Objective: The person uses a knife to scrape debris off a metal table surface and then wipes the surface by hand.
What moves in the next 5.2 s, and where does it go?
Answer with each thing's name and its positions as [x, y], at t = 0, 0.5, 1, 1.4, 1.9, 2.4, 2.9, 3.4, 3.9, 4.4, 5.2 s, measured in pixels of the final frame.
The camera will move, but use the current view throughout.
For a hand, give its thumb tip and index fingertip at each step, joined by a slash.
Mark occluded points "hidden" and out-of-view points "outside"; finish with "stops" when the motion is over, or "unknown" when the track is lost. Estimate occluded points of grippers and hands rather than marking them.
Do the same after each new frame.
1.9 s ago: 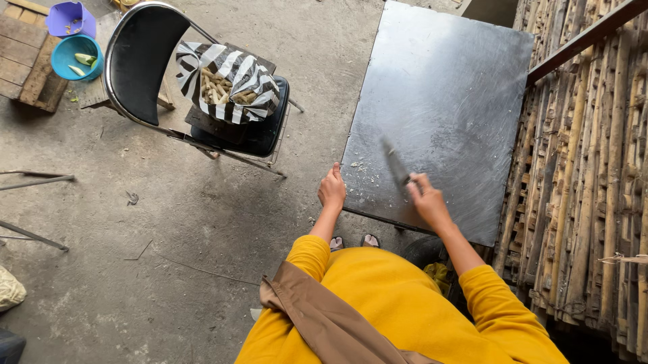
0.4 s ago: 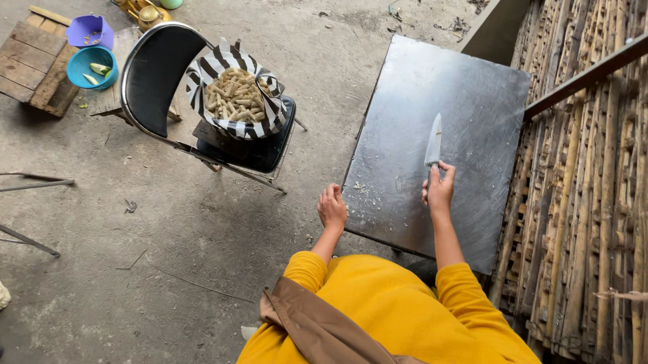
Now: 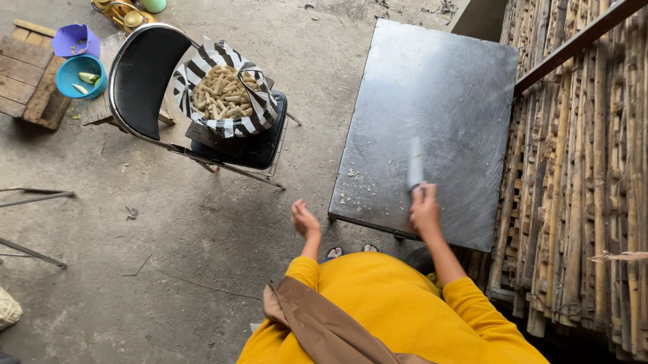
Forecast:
kitchen knife: [415, 172] [429, 179] [446, 155] [359, 190] [364, 158] [441, 146] [418, 156] [432, 183] [444, 178] [414, 159] [368, 167]
left hand: [295, 200]/[299, 196] [299, 274]/[295, 284] [299, 265]/[303, 277] [302, 281]/[301, 288] [302, 280]/[306, 289] [302, 265]/[304, 273] [311, 259]/[309, 266] [311, 282]/[312, 290] [310, 269]/[314, 275] [310, 202]/[310, 201] [333, 185]/[329, 199]
right hand: [417, 192]/[420, 190] [413, 195]/[422, 189] [427, 170]/[439, 163] [385, 202]/[376, 187] [388, 171]/[385, 152] [423, 166]/[438, 156] [416, 188]/[435, 171] [424, 210]/[437, 198] [439, 203]/[452, 191] [421, 178]/[426, 171] [387, 190]/[386, 179]

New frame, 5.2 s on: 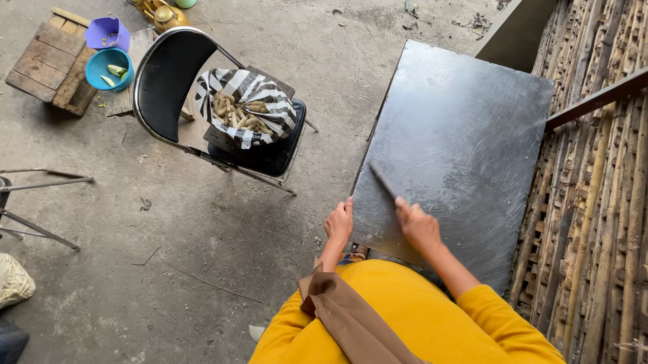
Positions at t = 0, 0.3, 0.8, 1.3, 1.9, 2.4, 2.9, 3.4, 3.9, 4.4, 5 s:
kitchen knife: [387, 186] [424, 170] [398, 175] [431, 152] [407, 148] [402, 145] [387, 186] [407, 200] [410, 199] [397, 207] [396, 206]
right hand: [404, 210]/[404, 199] [423, 202]/[424, 191] [417, 194]/[415, 183] [425, 179]/[427, 171] [402, 173]/[404, 165] [408, 166]/[412, 157] [407, 204]/[403, 193] [412, 231]/[410, 220] [410, 229]/[410, 218] [414, 229]/[413, 219] [411, 229]/[408, 216]

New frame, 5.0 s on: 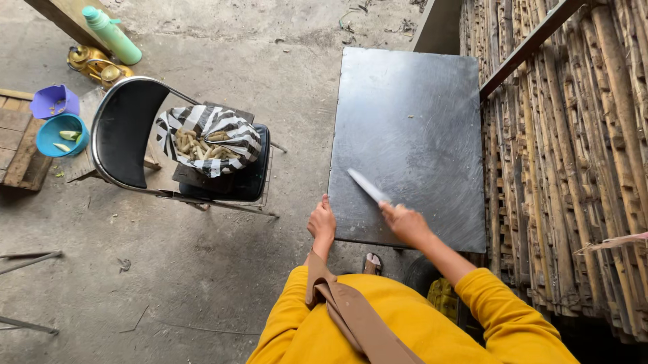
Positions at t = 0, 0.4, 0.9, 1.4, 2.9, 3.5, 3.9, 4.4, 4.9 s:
kitchen knife: [371, 190] [371, 186] [401, 160] [372, 179] [413, 157] [398, 172] [394, 171] [398, 175] [376, 211]
right hand: [390, 207]/[384, 197] [393, 198]/[391, 191] [396, 192]/[396, 184] [390, 196]/[389, 187] [407, 191]/[410, 186] [403, 188]/[404, 179] [399, 196]/[399, 188] [398, 208]/[399, 199] [398, 224]/[396, 215]

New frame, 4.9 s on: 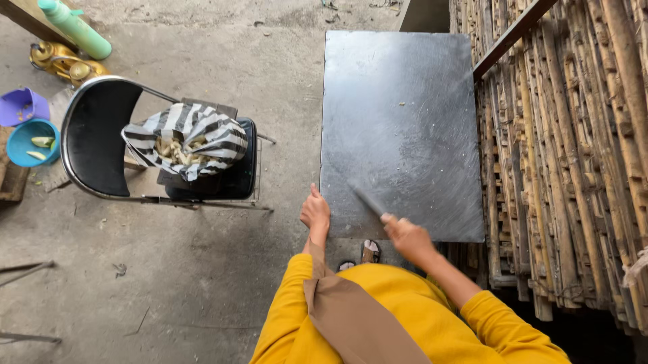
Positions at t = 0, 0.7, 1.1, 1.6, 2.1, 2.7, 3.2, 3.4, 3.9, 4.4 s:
kitchen knife: [371, 204] [371, 213] [382, 212] [388, 198] [387, 202] [381, 228] [409, 226] [398, 243] [411, 228] [404, 208]
right hand: [394, 217]/[392, 208] [392, 231]/[389, 218] [397, 236]/[394, 224] [400, 226]/[399, 214] [402, 227]/[400, 215] [402, 247]/[401, 234] [413, 252]/[412, 239] [412, 259]/[411, 247] [416, 257]/[416, 245] [408, 234]/[408, 223]

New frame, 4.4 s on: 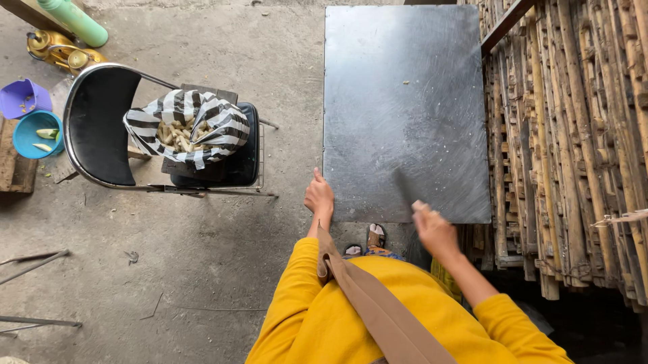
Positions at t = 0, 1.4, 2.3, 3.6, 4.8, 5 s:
kitchen knife: [408, 192] [372, 184] [380, 149] [379, 134] [374, 82] [408, 50]
right hand: [412, 219]/[412, 208] [400, 198]/[397, 189] [391, 169]/[389, 158] [400, 140]/[400, 128] [393, 86]/[395, 75] [406, 73]/[412, 71]

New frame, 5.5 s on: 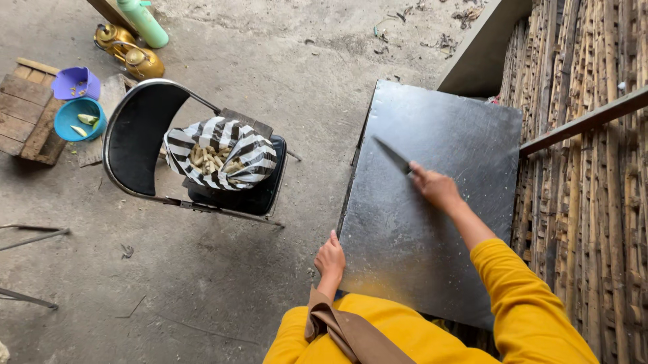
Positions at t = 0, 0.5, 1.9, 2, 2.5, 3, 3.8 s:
kitchen knife: [398, 161] [460, 150] [483, 237] [440, 228] [441, 267] [450, 303] [370, 316]
left hand: [333, 232]/[335, 242] [333, 232]/[336, 241] [331, 232]/[334, 241] [332, 232]/[335, 240] [351, 247]/[338, 226] [346, 263]/[336, 240] [256, 346]/[252, 349]
right hand: [420, 171]/[419, 156] [458, 169]/[465, 162] [460, 260]/[472, 252] [441, 256]/[451, 243] [433, 298]/[451, 290] [437, 331]/[455, 326] [365, 347]/[379, 339]

